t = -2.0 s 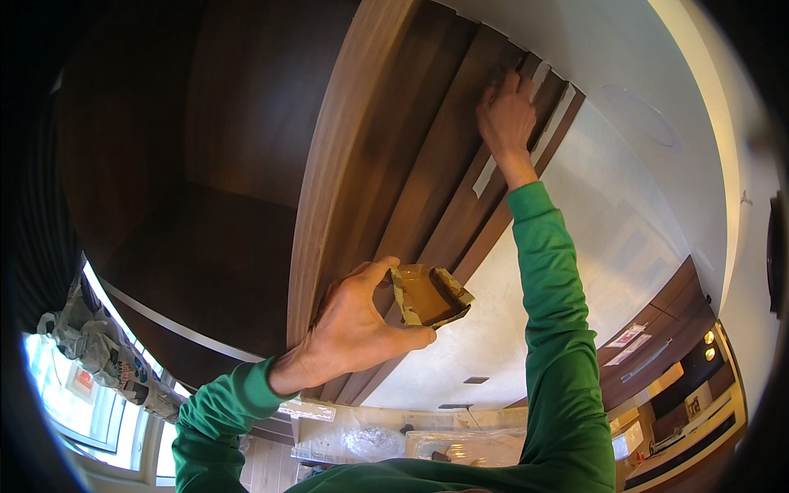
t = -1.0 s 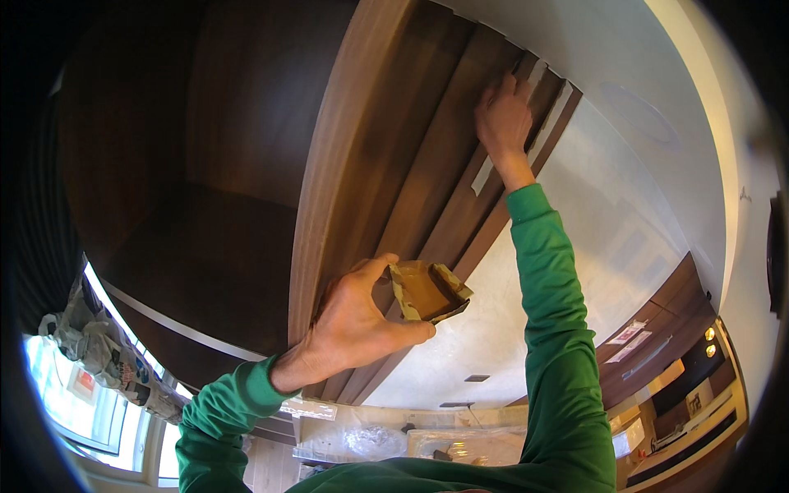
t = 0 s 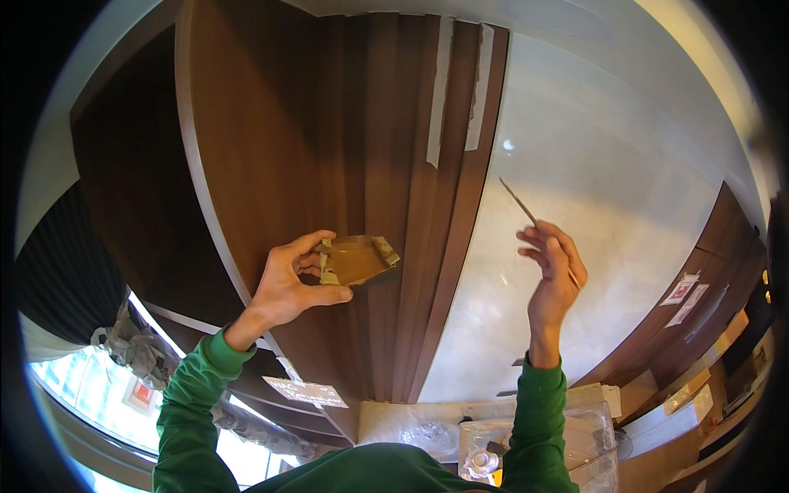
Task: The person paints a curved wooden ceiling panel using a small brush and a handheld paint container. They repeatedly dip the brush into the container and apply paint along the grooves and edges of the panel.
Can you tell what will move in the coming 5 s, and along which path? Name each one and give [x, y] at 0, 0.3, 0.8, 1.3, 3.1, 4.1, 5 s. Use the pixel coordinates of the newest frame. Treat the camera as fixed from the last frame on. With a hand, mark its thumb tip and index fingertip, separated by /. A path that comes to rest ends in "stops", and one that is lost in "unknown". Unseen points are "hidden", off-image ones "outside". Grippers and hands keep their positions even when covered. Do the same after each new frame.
small taped paint container: [357, 261] [357, 240] [353, 238] [351, 241] hidden [351, 239] [376, 283]
thin paintbrush: [540, 229] [511, 127] [501, 67] [493, 55] [488, 57] [488, 51] [506, 279]
left hand: [348, 296]/[335, 236] [344, 270]/[336, 215] [337, 262]/[334, 220] [335, 266]/[334, 222] unknown
right hand: [554, 237]/[540, 221] [519, 136]/[510, 121] [501, 64]/[495, 55] [498, 55]/[489, 45] [492, 55]/[482, 46] [493, 48]/[483, 41] [529, 286]/[513, 277]

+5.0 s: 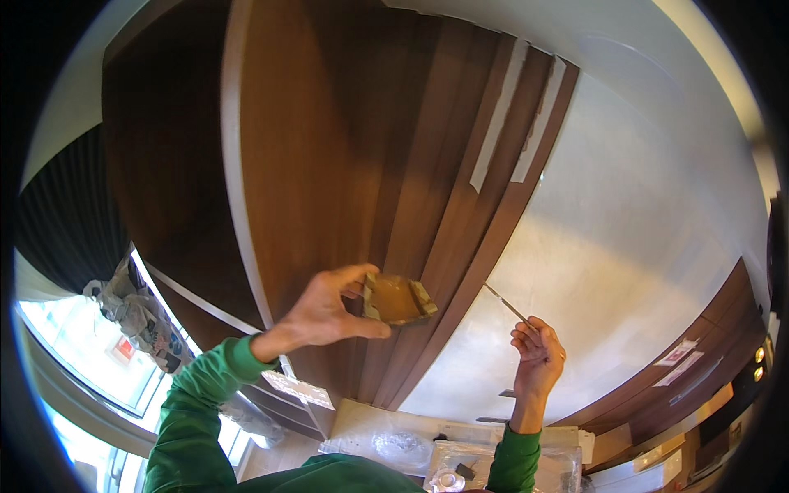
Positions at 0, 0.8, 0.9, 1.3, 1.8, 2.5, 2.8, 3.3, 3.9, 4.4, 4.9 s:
small taped paint container: [397, 299] [396, 327] [397, 327] [396, 324] [399, 327] [396, 321] [410, 309] [448, 309] [437, 313] [431, 308] [427, 306]
thin paintbrush: [523, 319] [437, 322] [443, 313] [439, 326] [438, 326] [453, 323] [473, 320] [514, 319] [494, 319] [484, 319] [481, 313]
left hand: [385, 334]/[380, 272] [382, 358]/[382, 296] [381, 358]/[382, 296] [381, 356]/[381, 294] [383, 360]/[384, 299] [386, 352]/[379, 292] [398, 340]/[393, 275] [433, 341]/[431, 275] [424, 342]/[419, 277] [419, 337]/[414, 274] [415, 337]/[410, 272]
right hand: [544, 331]/[531, 318] [444, 317]/[434, 317] [450, 313]/[439, 313] [445, 322]/[437, 321] [450, 319]/[442, 319] [452, 323]/[443, 324] [477, 320]/[467, 320] [519, 320]/[505, 321] [510, 309]/[500, 313] [497, 304]/[488, 307] [495, 303]/[484, 305]

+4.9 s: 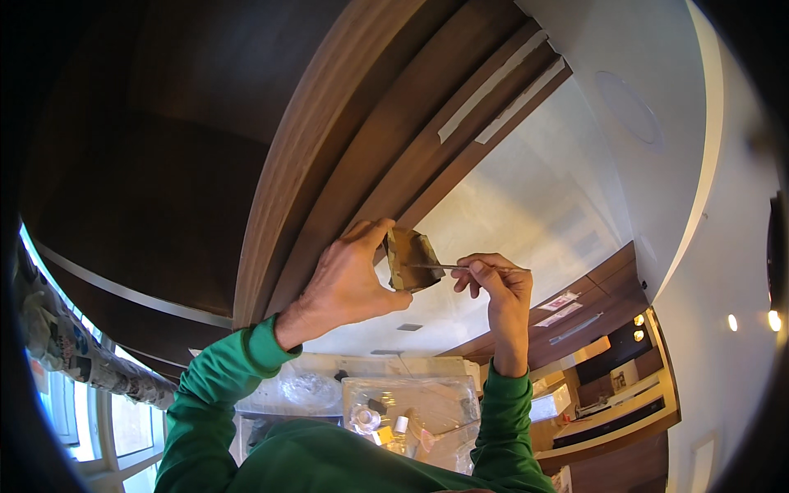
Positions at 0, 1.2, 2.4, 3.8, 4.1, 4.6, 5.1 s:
small taped paint container: [412, 260] [415, 258] [405, 242] [401, 236] [402, 237] [400, 240] [441, 215]
thin paintbrush: [466, 267] [476, 264] [470, 304] [473, 305] [475, 302] [542, 216] [559, 148]
left hand: [402, 293]/[387, 221] [400, 289]/[394, 219] [400, 278]/[374, 211] [395, 271]/[366, 204] [395, 270]/[363, 202] [395, 274]/[367, 208] [434, 259]/[415, 168]
right hand: [482, 259]/[467, 260] [491, 262]/[476, 264] [480, 318]/[473, 303] [483, 316]/[476, 302] [493, 314]/[483, 301] [560, 228]/[548, 209] [569, 158]/[559, 141]

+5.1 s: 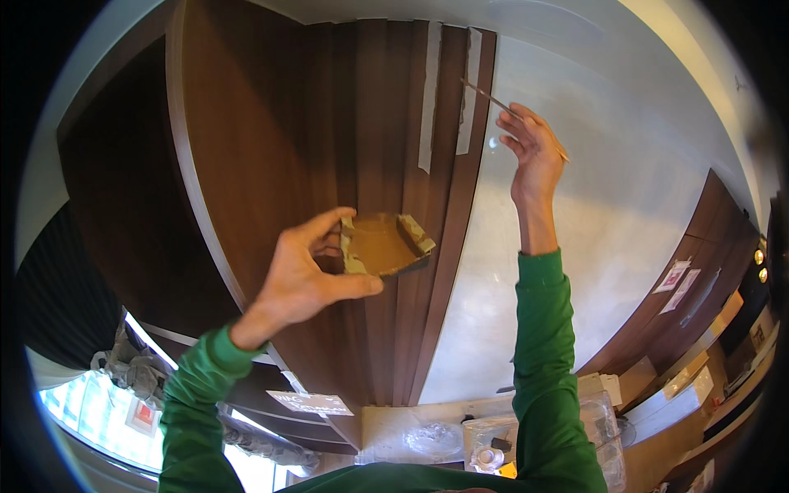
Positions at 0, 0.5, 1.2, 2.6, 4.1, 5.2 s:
small taped paint container: [385, 244] [357, 179] [349, 187] stops
thin paintbrush: [515, 115] [495, 70] [485, 54] [486, 57] [487, 47] [490, 87]
left hand: [377, 283]/[357, 215] [347, 208]/[329, 147] [337, 219]/[319, 159] stops
right hand: [529, 117]/[513, 107] [503, 69]/[490, 59] [491, 56]/[480, 47] [494, 57]/[479, 51] [492, 46]/[481, 40] [493, 83]/[478, 79]

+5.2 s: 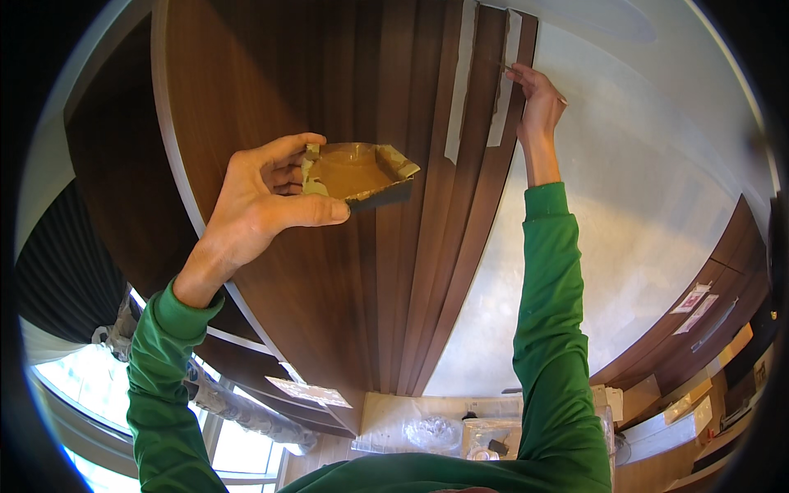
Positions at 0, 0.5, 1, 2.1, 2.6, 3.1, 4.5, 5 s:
small taped paint container: [359, 174] [359, 176] [364, 179] [378, 197] [380, 193] [381, 192] [379, 195] [375, 181]
thin paintbrush: [528, 76] [528, 78] [546, 133] [448, 145] [470, 133] [451, 137] [472, 149] [508, 190]
left hand: [342, 212]/[327, 144] [343, 212]/[326, 145] [346, 219]/[334, 151] [358, 252]/[352, 158] [359, 249]/[350, 156] [362, 251]/[351, 156] [364, 252]/[348, 164] [362, 224]/[340, 157]
right hand: [531, 73]/[515, 67] [531, 74]/[516, 67] [570, 135]/[546, 120] [454, 129]/[427, 140] [470, 119]/[445, 133] [437, 129]/[420, 142] [479, 122]/[459, 145] [540, 176]/[510, 176]

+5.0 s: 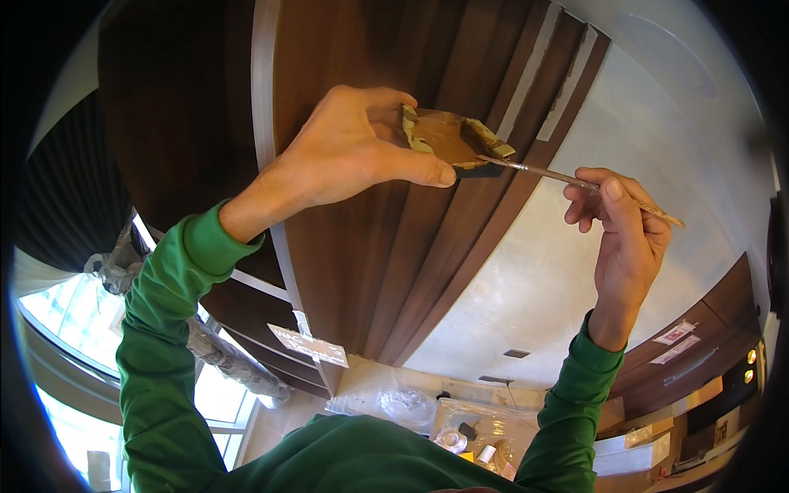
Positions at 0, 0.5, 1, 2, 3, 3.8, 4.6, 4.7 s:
small taped paint container: [456, 142] [453, 146] [437, 134] [418, 138] [419, 140] stops
thin paintbrush: [582, 184] [582, 209] [595, 204] [558, 137] [554, 142] [558, 144] [582, 92] [579, 96]
left hand: [442, 180]/[418, 111] [438, 182]/[416, 114] [424, 163]/[402, 102] [404, 171]/[388, 100] [408, 171]/[386, 102] [405, 174]/[389, 105] [414, 178]/[391, 109] [414, 177]/[392, 109]
right hand: [613, 181]/[585, 173] [596, 215]/[577, 190] [611, 214]/[594, 192] [561, 139]/[553, 126] [555, 141]/[547, 129] [559, 142]/[549, 131] [580, 89]/[572, 78] [579, 92]/[569, 83]

